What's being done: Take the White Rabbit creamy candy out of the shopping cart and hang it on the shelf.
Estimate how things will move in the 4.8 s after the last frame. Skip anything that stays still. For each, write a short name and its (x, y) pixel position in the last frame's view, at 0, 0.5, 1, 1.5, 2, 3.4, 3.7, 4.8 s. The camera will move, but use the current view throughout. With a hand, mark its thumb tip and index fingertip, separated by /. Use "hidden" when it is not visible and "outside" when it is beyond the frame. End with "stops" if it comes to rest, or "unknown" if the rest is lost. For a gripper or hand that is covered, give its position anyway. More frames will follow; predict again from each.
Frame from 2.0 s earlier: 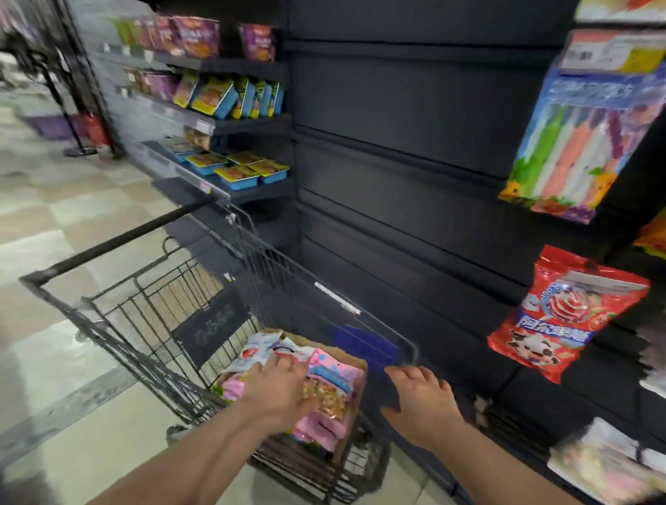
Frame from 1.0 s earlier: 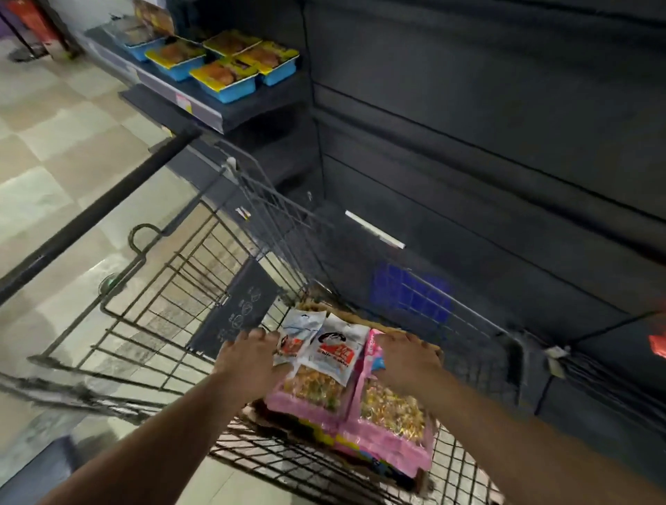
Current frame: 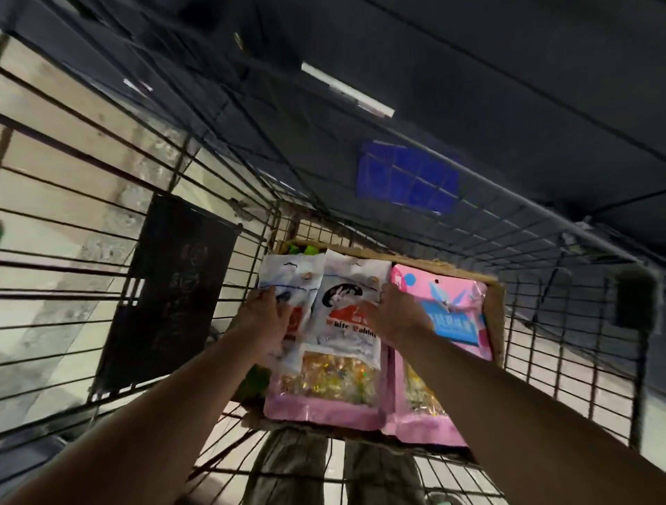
White Rabbit candy bag: (288, 307) (285, 324) (292, 337) (350, 370) outside hidden hidden outside
White Rabbit candy bag: (348, 307) (351, 314) (369, 338) (478, 403) outside hidden hidden hidden
left hand: (288, 297)/(271, 285) (300, 319)/(250, 297) (291, 312)/(292, 311) (347, 309)/(350, 309) outside unknown
right hand: (359, 299)/(379, 299) (340, 315)/(385, 281) (367, 334)/(384, 306) (489, 416)/(505, 373) outside unknown

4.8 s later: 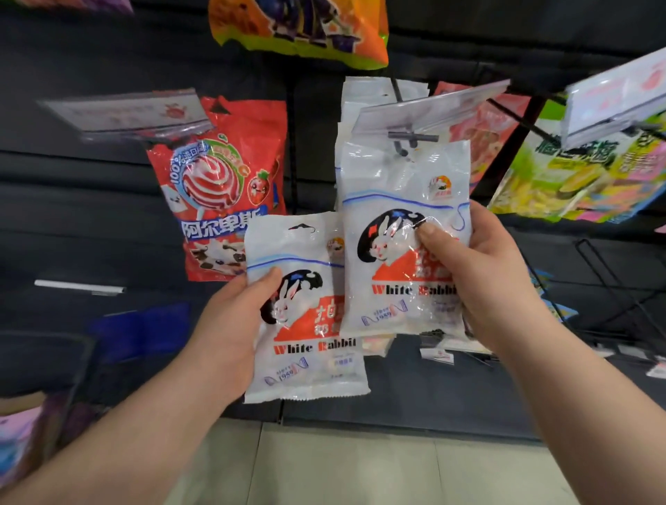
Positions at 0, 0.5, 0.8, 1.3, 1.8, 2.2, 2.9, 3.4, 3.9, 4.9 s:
White Rabbit candy bag: (303, 307) (295, 309) (297, 303) (280, 297) (290, 280) (337, 284) (402, 245) (401, 226) (394, 213) (383, 191)
White Rabbit candy bag: (406, 237) (413, 252) (407, 231) (398, 225) (391, 202) (387, 172) hidden hidden hidden hidden
left hand: (283, 268)/(293, 263) (277, 272)/(287, 270) (278, 268)/(287, 265) (261, 264)/(270, 261) (272, 249)/(281, 242) (318, 252)/(329, 246) (369, 178)/(377, 174) (371, 165)/(378, 162) (366, 153)/(370, 158) (364, 156)/(359, 146)
right hand: (419, 227)/(423, 205) (428, 244)/(431, 212) (423, 221)/(423, 198) (411, 211)/(415, 193) (399, 180)/(412, 170) (395, 223)/(396, 225) (441, 188)/(427, 185) (434, 164)/(420, 170) (423, 154)/(419, 172) (410, 162)/(421, 165)

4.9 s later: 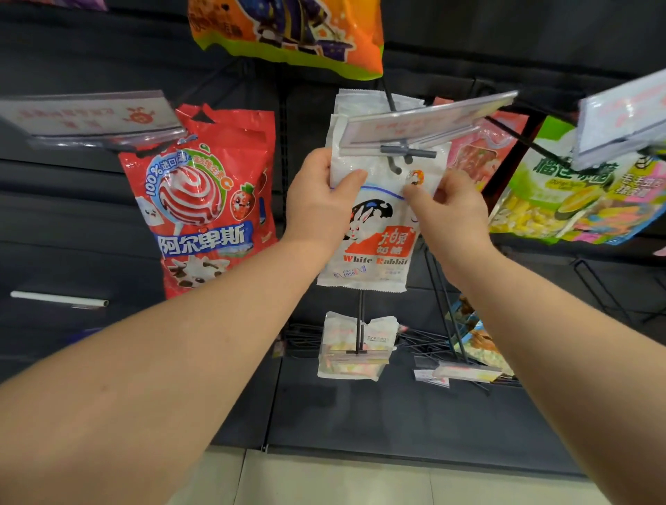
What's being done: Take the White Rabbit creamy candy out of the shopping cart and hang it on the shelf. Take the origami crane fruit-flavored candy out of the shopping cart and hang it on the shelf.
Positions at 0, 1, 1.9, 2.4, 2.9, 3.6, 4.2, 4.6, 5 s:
White Rabbit candy bag: (377, 208) (383, 223) stops
left hand: (357, 171)/(351, 160) (218, 450)/(165, 332) unknown
right hand: (406, 179)/(418, 182) (306, 392)/(299, 284) unknown

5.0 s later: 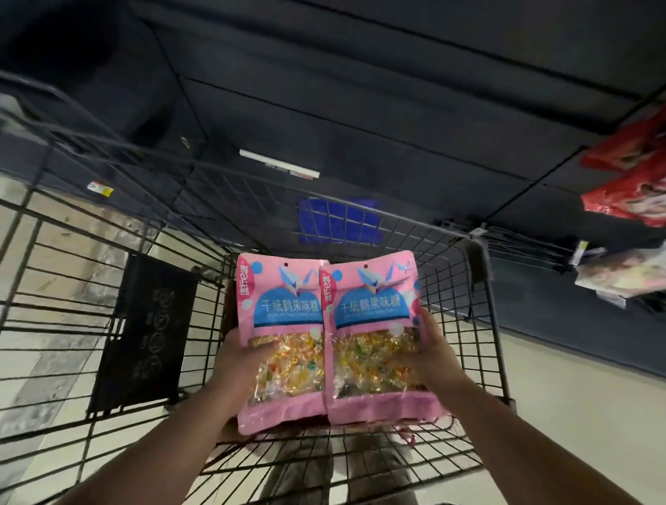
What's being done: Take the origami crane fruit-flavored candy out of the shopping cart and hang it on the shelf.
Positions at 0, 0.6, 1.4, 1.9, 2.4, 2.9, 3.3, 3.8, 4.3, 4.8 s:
pink origami crane candy bag: (283, 342) (419, 294) outside outside outside outside outside outside outside outside
pink origami crane candy bag: (378, 338) (555, 348) outside outside outside outside outside outside outside outside
left hand: (282, 343)/(276, 330) (419, 301)/(405, 272) outside outside outside outside outside outside outside outside
right hand: (388, 360)/(403, 304) (586, 377)/(610, 358) outside unknown

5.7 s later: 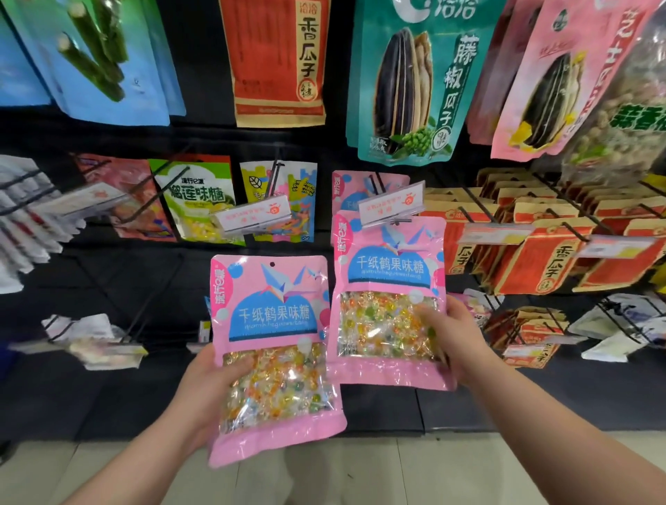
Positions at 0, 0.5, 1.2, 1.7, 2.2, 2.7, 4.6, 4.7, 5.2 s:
pink origami crane candy bag: (274, 356) (261, 360) (256, 354) (260, 355) (255, 357) (257, 360) hidden hidden hidden
pink origami crane candy bag: (389, 300) (385, 303) (377, 308) (386, 302) (383, 308) (387, 295) (400, 310) (400, 310) (401, 317)
left hand: (255, 359)/(255, 343) (241, 369)/(241, 351) (235, 363)/(235, 343) (239, 362)/(240, 341) (234, 365)/(235, 346) (237, 368)/(237, 349) unknown
right hand: (417, 303)/(419, 299) (418, 310)/(421, 304) (414, 311)/(417, 306) (426, 303)/(425, 302) (421, 310)/(422, 307) (422, 300)/(423, 297) (428, 301)/(430, 288) (430, 304)/(430, 292) (434, 308)/(430, 299)

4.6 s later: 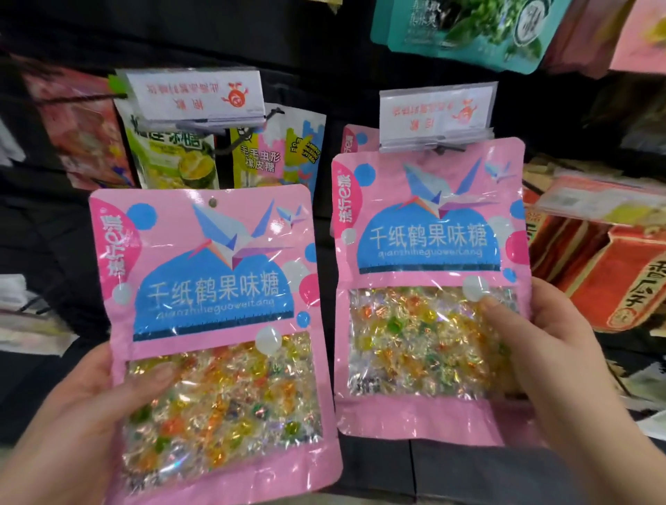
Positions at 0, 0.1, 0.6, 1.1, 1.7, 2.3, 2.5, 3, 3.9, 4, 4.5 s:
pink origami crane candy bag: hidden hidden hidden (224, 319) (291, 316) (399, 295) (410, 292) (410, 301) (419, 307) (415, 305) (398, 271)
pink origami crane candy bag: (433, 294) (433, 295) (437, 304) (405, 258) (363, 136) (363, 136) (363, 136) (363, 136) (363, 136) (363, 136) hidden
right hand: (475, 297)/(480, 274) (477, 302)/(479, 281) (484, 309)/(481, 291) (441, 266)/(444, 256) (416, 258)/(429, 243) (450, 285)/(443, 275) (462, 278)/(454, 270) (460, 287)/(452, 276) (473, 280)/(460, 274) (465, 278)/(452, 275) (449, 229)/(447, 252)

